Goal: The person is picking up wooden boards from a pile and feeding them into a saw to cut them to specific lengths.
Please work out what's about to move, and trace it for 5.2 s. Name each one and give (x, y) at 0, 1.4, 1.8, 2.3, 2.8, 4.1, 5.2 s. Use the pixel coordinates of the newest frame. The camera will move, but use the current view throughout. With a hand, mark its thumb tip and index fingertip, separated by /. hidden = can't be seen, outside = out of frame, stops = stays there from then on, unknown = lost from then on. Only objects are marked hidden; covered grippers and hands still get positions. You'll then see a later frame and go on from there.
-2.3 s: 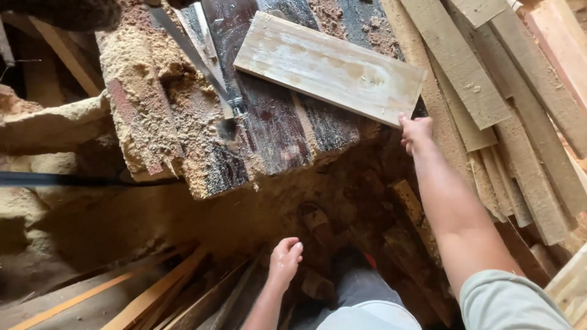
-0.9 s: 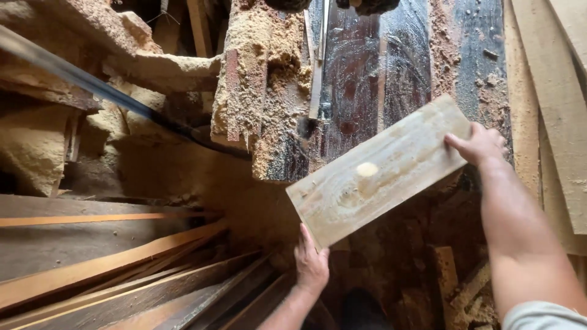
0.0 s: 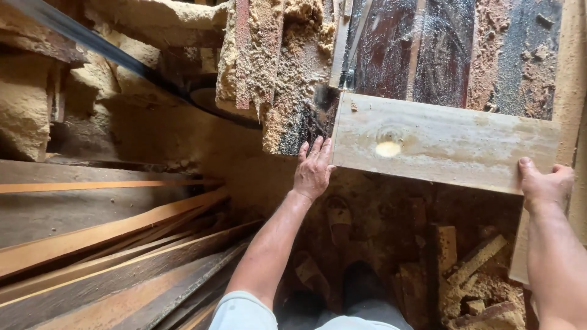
wide pale wooden board: (446, 143) (447, 132) (448, 128) (451, 118) (452, 106) (457, 75) (463, 65)
left hand: (332, 166)/(329, 141) (335, 158)/(331, 132) (334, 152)/(331, 128) (335, 141)/(332, 116) (339, 131)/(333, 107) (351, 99)/(343, 101) (420, 73)/(407, 71)
right hand: (522, 158)/(554, 168) (524, 141)/(557, 149) (523, 136)/(557, 145) (525, 126)/(558, 135) (529, 110)/(561, 120) (531, 77)/(557, 85) (529, 100)/(578, 110)

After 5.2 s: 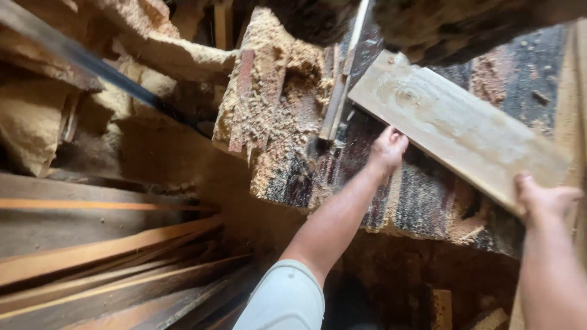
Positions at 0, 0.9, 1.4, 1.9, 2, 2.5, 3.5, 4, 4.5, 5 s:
wide pale wooden board: (456, 131) (439, 198) outside outside outside outside outside outside outside hidden
left hand: (405, 140)/(395, 134) (387, 279)/(372, 268) outside outside outside outside outside outside outside outside
right hand: (520, 174)/(570, 191) (421, 275)/(447, 287) outside outside outside outside outside outside outside outside

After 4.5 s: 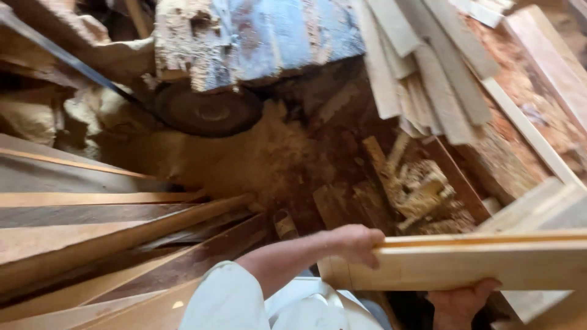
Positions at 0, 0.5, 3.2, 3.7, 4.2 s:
yellowish wooden board with pencil lines: (468, 263) (343, 114) (294, 37) (317, 53) (312, 43)
left hand: (377, 266)/(375, 250) (233, 149)/(219, 123) (223, 59)/(213, 51) (224, 56)/(212, 49) (220, 56)/(211, 45)
right hand: (474, 278)/(453, 251) (334, 105)/(332, 113) unknown

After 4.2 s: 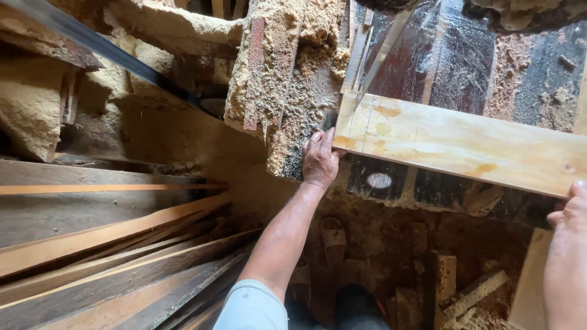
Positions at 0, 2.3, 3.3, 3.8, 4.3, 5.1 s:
yellowish wooden board with pencil lines: (470, 145) (494, 102) (406, 246) (452, 204) (464, 191) (473, 175)
left hand: (336, 150)/(331, 128) (399, 101)/(402, 116) (361, 326)/(361, 287) (346, 257)/(320, 214) (340, 207)/(324, 174) (330, 177)/(337, 148)

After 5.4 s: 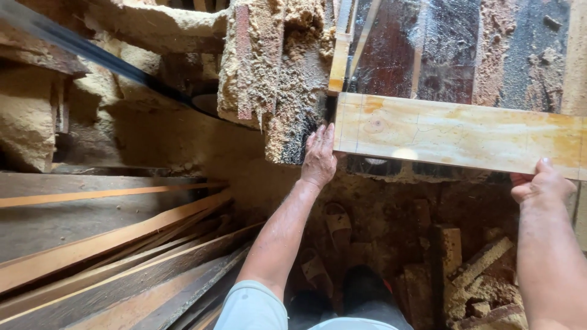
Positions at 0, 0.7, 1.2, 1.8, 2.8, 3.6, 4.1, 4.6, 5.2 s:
yellowish wooden board with pencil lines: (464, 136) (461, 130) (461, 122) (464, 109) (474, 93) (477, 73) (459, 147) (391, 243) (344, 252)
left hand: (327, 154)/(330, 125) (326, 151)/(330, 122) (326, 145)/(330, 119) (335, 128)/(332, 114) (380, 105)/(385, 115) (383, 77)/(388, 86) (461, 198)/(440, 204) (366, 295)/(363, 285) (312, 328)/(314, 316)
right hand: (541, 158)/(538, 163) (540, 154)/(534, 162) (541, 144)/(541, 153) (545, 132)/(549, 143) (546, 117)/(556, 129) (552, 99)/(562, 112) (470, 223)/(464, 217) (412, 289)/(417, 271) (346, 295)/(355, 282)

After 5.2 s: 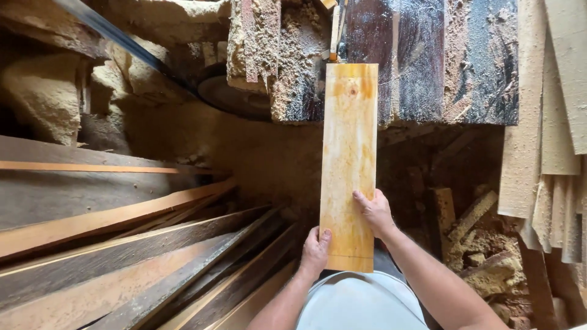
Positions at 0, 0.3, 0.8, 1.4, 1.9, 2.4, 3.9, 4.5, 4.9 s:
yellowish wooden board with pencil lines: (349, 166) (350, 156) (351, 152) (352, 146) (352, 138) (349, 153) (318, 146) (315, 138) (316, 134)
left hand: (328, 230)/(328, 230) (329, 221)/(329, 221) (329, 214)/(329, 215) (331, 208)/(331, 209) (332, 198)/(332, 201) (327, 215)/(326, 214) (299, 207)/(300, 208) (294, 200)/(297, 200) (293, 200)/(295, 200)
right hand: (354, 191)/(361, 191) (355, 181)/(361, 182) (353, 172)/(362, 178) (351, 166)/(361, 173) (353, 158)/(362, 165) (353, 176)/(362, 176) (318, 172)/(330, 171) (312, 161)/(325, 166) (316, 159)/(327, 164)

